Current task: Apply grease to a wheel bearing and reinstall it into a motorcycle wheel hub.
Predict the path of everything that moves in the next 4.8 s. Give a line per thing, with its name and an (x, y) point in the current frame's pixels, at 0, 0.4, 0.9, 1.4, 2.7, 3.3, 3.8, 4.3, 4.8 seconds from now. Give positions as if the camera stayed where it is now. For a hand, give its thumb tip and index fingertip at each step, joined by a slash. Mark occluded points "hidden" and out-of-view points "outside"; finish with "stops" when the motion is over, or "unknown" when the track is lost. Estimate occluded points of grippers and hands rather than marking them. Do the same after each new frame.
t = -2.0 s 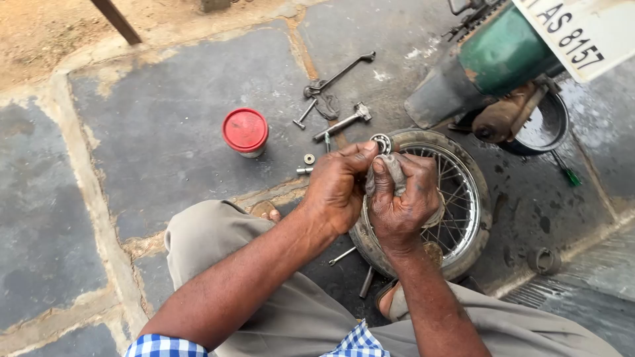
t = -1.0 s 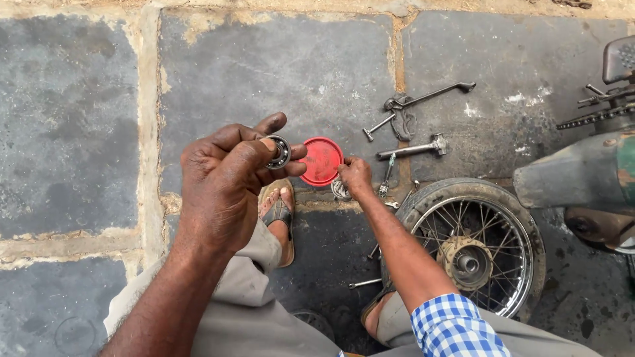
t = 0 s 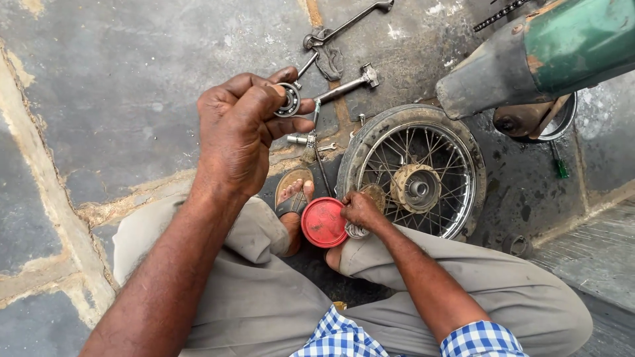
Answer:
steel ball bearing: (286, 99) (282, 93) (235, 102) (256, 110) (307, 129) (316, 137) (311, 78) (321, 86) (321, 160)
red plastic lid: (324, 222) (323, 222) (269, 158) (290, 136) stops
grease tub: (324, 224) (327, 223) (327, 223) (330, 223) (308, 180) (300, 179) stops
left hand: (274, 93)/(283, 102) (271, 85)/(278, 96) (232, 117)/(242, 121) (261, 138)/(267, 142) (321, 124)/(321, 121) (311, 128)/(298, 141) (318, 205)/(292, 180) (322, 210)/(297, 186) (325, 166)/(316, 152)
right hand: (344, 212)/(344, 207) (343, 214)/(344, 210) (298, 185)/(287, 170) (345, 214)/(347, 208) (322, 181)/(320, 174) (323, 133)/(316, 123) (309, 101)/(306, 83) (320, 93)/(320, 79) (342, 153)/(333, 156)

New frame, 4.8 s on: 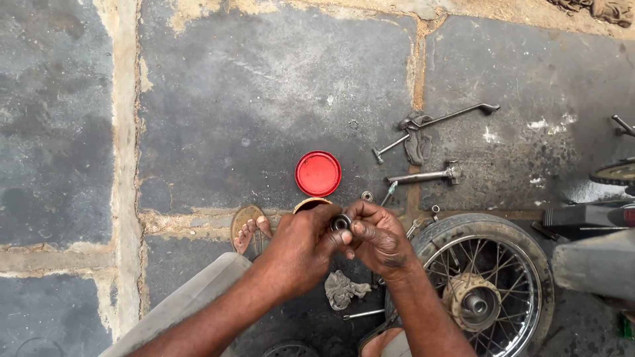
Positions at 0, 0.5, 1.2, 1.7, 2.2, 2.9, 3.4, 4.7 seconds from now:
steel ball bearing: (340, 224) (352, 232) (371, 261) (385, 282) hidden hidden (370, 294) (378, 329)
grey wiping rag: (344, 290) (336, 289) (386, 325) (441, 344) outside outside (404, 339) outside
left hand: (342, 235)/(337, 214) (351, 240)/(348, 222) (372, 288)/(380, 272) (380, 289)/(386, 275) (373, 301)/(393, 291) (382, 306)/(392, 285) (362, 304)/(376, 274) (367, 331)/(387, 307)
right hand: (364, 222)/(354, 219) (346, 284)/(341, 267) (379, 272)/(384, 248) (424, 310)/(437, 280) (385, 328)/(394, 333) (394, 324)/(399, 303) (415, 314)/(426, 292) outside

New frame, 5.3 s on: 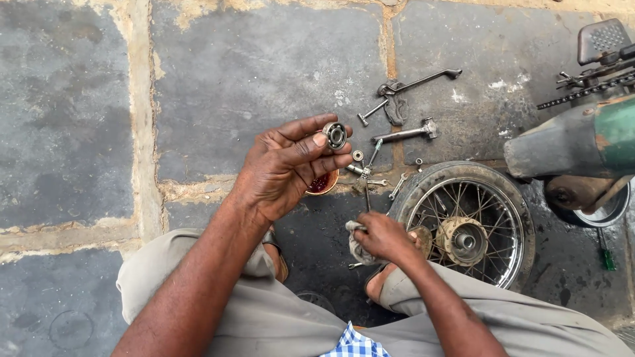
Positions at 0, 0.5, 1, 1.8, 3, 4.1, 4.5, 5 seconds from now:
steel ball bearing: (334, 135) (313, 74) (326, 66) (392, 142) (415, 155) (411, 156) (411, 160) (402, 157)
left hand: (326, 139)/(336, 119) (306, 83)/(311, 61) (317, 75)/(320, 48) (389, 159)/(397, 122) (408, 178)/(423, 137) (405, 172)/(414, 142) (406, 177)/(414, 147) (399, 172)/(402, 143)
right hand: (355, 236)/(359, 226) (326, 170)/(332, 155) (335, 115)/(328, 98) (437, 253)/(512, 154) (427, 227)/(489, 136) (405, 222)/(473, 155) (400, 230)/(480, 158) (419, 215)/(484, 141)

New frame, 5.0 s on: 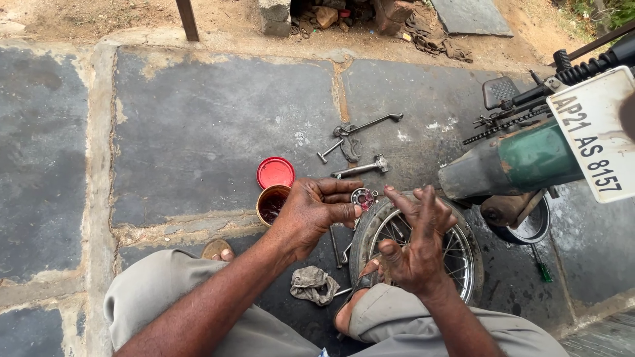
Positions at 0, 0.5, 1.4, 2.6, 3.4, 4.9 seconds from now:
steel ball bearing: (362, 199) (366, 205) (363, 207) (388, 208) (384, 207) (388, 200)
left hand: (361, 212)/(361, 188) (361, 220)/(351, 174) (360, 220)/(343, 170) (382, 219)/(391, 190) (386, 230)/(378, 166) (387, 218)/(385, 186)
right hand: (379, 248)/(424, 188) (419, 242)/(421, 176) (358, 268)/(387, 208) (447, 253)/(432, 185) (440, 251)/(437, 168) (388, 298)/(439, 238)

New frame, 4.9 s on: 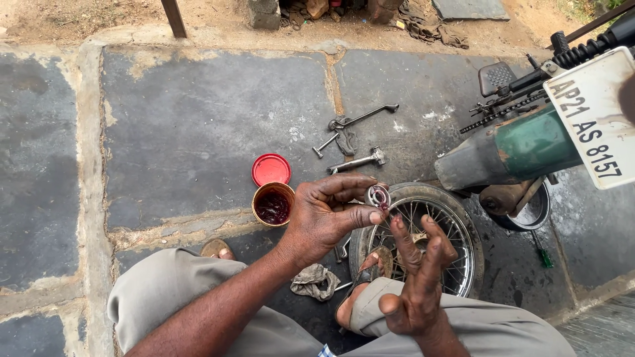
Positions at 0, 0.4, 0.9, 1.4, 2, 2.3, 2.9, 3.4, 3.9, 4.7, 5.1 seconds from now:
steel ball bearing: (378, 197) (384, 209) (381, 205) (378, 209) (378, 209) (377, 200) (364, 193) (363, 196) (366, 201) (364, 204) (368, 206)
left hand: (377, 216)/(374, 183) (378, 224)/(386, 194) (381, 225)/(383, 194) (367, 211)/(384, 194) (365, 203)/(375, 201) (368, 208)/(374, 194) (365, 202)/(369, 197) (360, 198)/(364, 197) (363, 201)/(368, 200) (362, 209)/(366, 208) (366, 210)/(372, 208)
right hand: (382, 298)/(430, 235) (412, 294)/(441, 215) (403, 292)/(430, 213) (433, 290)/(459, 200) (391, 274)/(434, 194) (381, 266)/(432, 192) (348, 249)/(388, 180) (463, 210)/(411, 162) (412, 230)/(426, 161) (363, 237)/(376, 182) (386, 201)/(385, 176)

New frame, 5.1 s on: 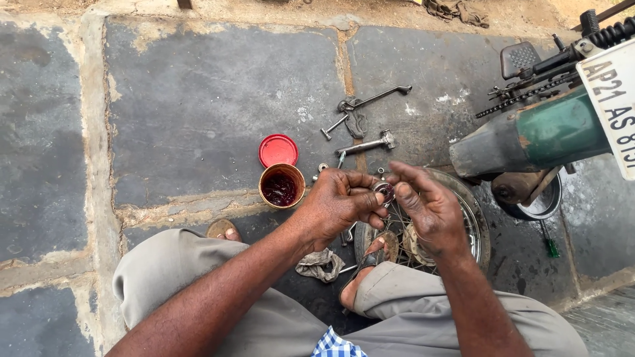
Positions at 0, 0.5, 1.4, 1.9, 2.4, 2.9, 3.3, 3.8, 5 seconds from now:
steel ball bearing: (383, 193) (373, 188) (376, 188) (370, 187) (372, 184) (369, 178) (370, 191) (364, 183) (273, 115)
left hand: (382, 198)/(387, 195) (376, 194)/(381, 189) (379, 188)/(376, 187) (367, 183)/(373, 185) (373, 192)/(375, 186) (368, 183)/(371, 183) (369, 188)/(366, 185) (361, 182)/(365, 187) (258, 119)/(267, 116)
right hand: (403, 188)/(402, 161) (383, 186)/(376, 182) (382, 189)/(376, 183) (381, 179)/(372, 174) (378, 180)/(371, 174) (379, 181)/(372, 173) (382, 180)/(372, 184) (383, 175)/(372, 178) (274, 229)/(264, 201)

